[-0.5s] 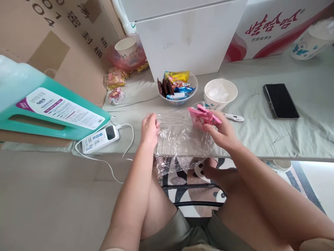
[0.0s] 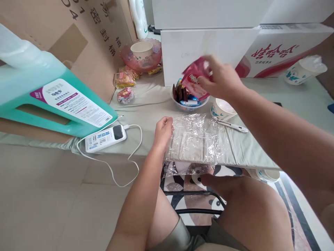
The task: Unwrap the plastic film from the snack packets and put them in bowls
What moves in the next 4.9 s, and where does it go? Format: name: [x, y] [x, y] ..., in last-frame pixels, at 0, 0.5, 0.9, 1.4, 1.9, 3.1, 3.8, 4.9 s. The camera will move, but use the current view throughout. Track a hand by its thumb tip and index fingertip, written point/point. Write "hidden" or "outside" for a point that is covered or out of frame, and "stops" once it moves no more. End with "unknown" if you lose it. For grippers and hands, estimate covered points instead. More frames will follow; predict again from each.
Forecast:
pink wafer packets: [197, 78] [190, 83] [184, 88] [195, 89] stops
clear plastic film: [194, 142] [194, 142] [194, 143] [192, 146] [197, 142] [202, 131] [202, 137] [196, 139]
left hand: [172, 118]/[170, 125] [174, 118]/[172, 125] [175, 119]/[174, 126] [184, 124]/[175, 131] [171, 111]/[165, 116] [170, 121]/[167, 116] [180, 127]/[172, 122] [163, 125]/[165, 123]
right hand: [198, 80]/[201, 64] [190, 94]/[191, 80] [185, 103]/[182, 84] [214, 137]/[221, 122] [226, 126]/[227, 128] [231, 131]/[232, 124] [227, 132]/[229, 128] [228, 134]/[233, 136]

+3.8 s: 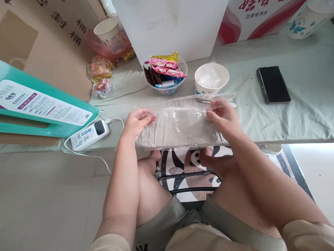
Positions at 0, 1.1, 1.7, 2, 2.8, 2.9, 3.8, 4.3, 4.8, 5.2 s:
clear plastic film: [182, 122] [174, 126] [175, 122] [175, 122] [166, 126] [167, 136] [184, 120] [181, 122] [183, 127] [178, 125]
left hand: [155, 115]/[149, 111] [139, 115]/[139, 112] [149, 119]/[143, 107] [146, 121]/[142, 102] [148, 121]/[146, 105] [149, 125]/[149, 106] [177, 116]/[172, 115] [175, 124]/[173, 118] [167, 125]/[173, 124] [170, 124]/[163, 117]
right hand: [207, 112]/[210, 108] [210, 114]/[214, 116] [208, 120]/[206, 104] [212, 114]/[210, 106] [189, 136]/[188, 135] [192, 130]/[191, 125] [191, 116]/[194, 119] [196, 118]/[193, 118] [196, 121]/[194, 124] [192, 121]/[192, 106]

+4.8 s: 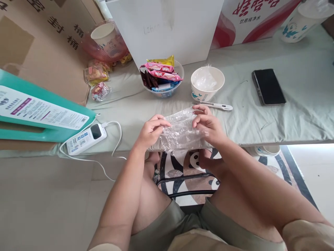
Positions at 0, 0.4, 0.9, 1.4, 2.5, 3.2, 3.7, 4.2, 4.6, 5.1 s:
clear plastic film: [180, 130] [174, 128] [180, 120] [180, 129] [168, 112] [209, 82] stops
left hand: [164, 127]/[170, 127] [167, 127]/[160, 120] [169, 122]/[170, 116] [167, 123]/[167, 123] [168, 113]/[162, 113] [203, 86]/[208, 83] [205, 90]/[207, 89] [165, 76]/[160, 56] [168, 96]/[168, 76] [168, 90]/[148, 59]
right hand: [193, 124]/[191, 126] [188, 124]/[189, 108] [189, 121]/[192, 120] [192, 121]/[189, 119] [207, 104]/[207, 109] [236, 83]/[237, 91] [235, 80]/[236, 86] [233, 83]/[235, 90] [222, 87]/[225, 93] [210, 90]/[210, 95]

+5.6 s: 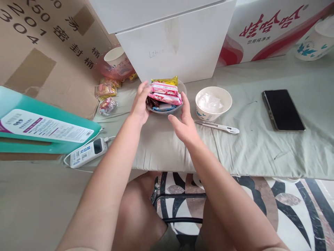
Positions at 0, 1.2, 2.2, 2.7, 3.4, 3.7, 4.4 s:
pink wafer packets: [165, 94] outside outside stops
clear bowl of snacks: [165, 98] outside outside [328, 26] stops
left hand: [151, 84]/[151, 83] outside outside/[315, 6] outside [158, 116]/[154, 107] [127, 133]/[127, 133] [122, 126]/[119, 131]

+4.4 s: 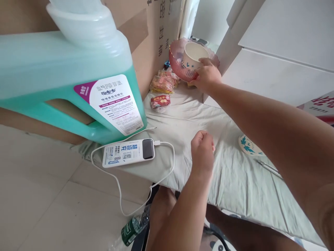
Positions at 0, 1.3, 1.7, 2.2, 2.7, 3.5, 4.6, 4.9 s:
paper bowl holding crumpled film: [250, 146] [271, 138] outside outside outside stops
pink scalloped plastic bowl: [192, 63] [286, 136] stops
empty paper bowl: [195, 57] [243, 131] [243, 131] [243, 131] [243, 131] [281, 116] [226, 118] [226, 118]
white utility knife: [270, 169] [270, 169] [270, 169] [270, 169] [289, 170] hidden hidden [328, 196]
red snack packets: [160, 101] [160, 101] [160, 101] [160, 101] [160, 101] [160, 101] [180, 97] [202, 114]
clear plastic film: [161, 102] [161, 102] [161, 102] [161, 102] [161, 102] [161, 102] [181, 97] [203, 115]
left hand: [210, 138]/[210, 144] [222, 135]/[223, 128] outside outside [289, 155]/[291, 153] [245, 143]/[242, 139] [208, 142]/[205, 148] [250, 153]/[245, 152]
right hand: [190, 82]/[191, 81] [284, 154]/[276, 146] outside outside outside/[323, 175] [283, 137]/[272, 144] [191, 115]/[181, 99] unknown

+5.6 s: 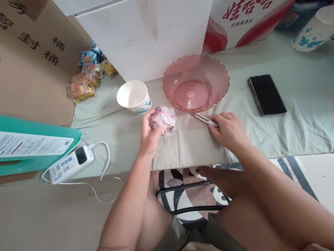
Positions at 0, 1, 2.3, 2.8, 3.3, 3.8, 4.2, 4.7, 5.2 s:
white utility knife: [208, 121] [177, 140] [206, 128] stops
red snack packets: [162, 120] [138, 123] [170, 141] [176, 139] [177, 140] [176, 146] [179, 145] [180, 143] [219, 91]
clear plastic film: [164, 121] [138, 121] [165, 137] [162, 134] [160, 149] [159, 159] [153, 152] [155, 147] [155, 148]
left hand: [165, 126]/[155, 112] [139, 125]/[131, 121] [143, 130]/[138, 129] [144, 135]/[142, 137] [128, 133]/[130, 146] [160, 144]/[158, 149] [147, 133]/[143, 143] [150, 130]/[145, 144] [137, 132]/[135, 143]
right hand: [211, 126]/[209, 124] [180, 142]/[184, 151] [200, 136]/[194, 134] [191, 137]/[187, 138] [183, 161]/[184, 162] [185, 151]/[179, 137] [179, 152]/[182, 141] [175, 151]/[176, 138] [210, 104]/[229, 74]

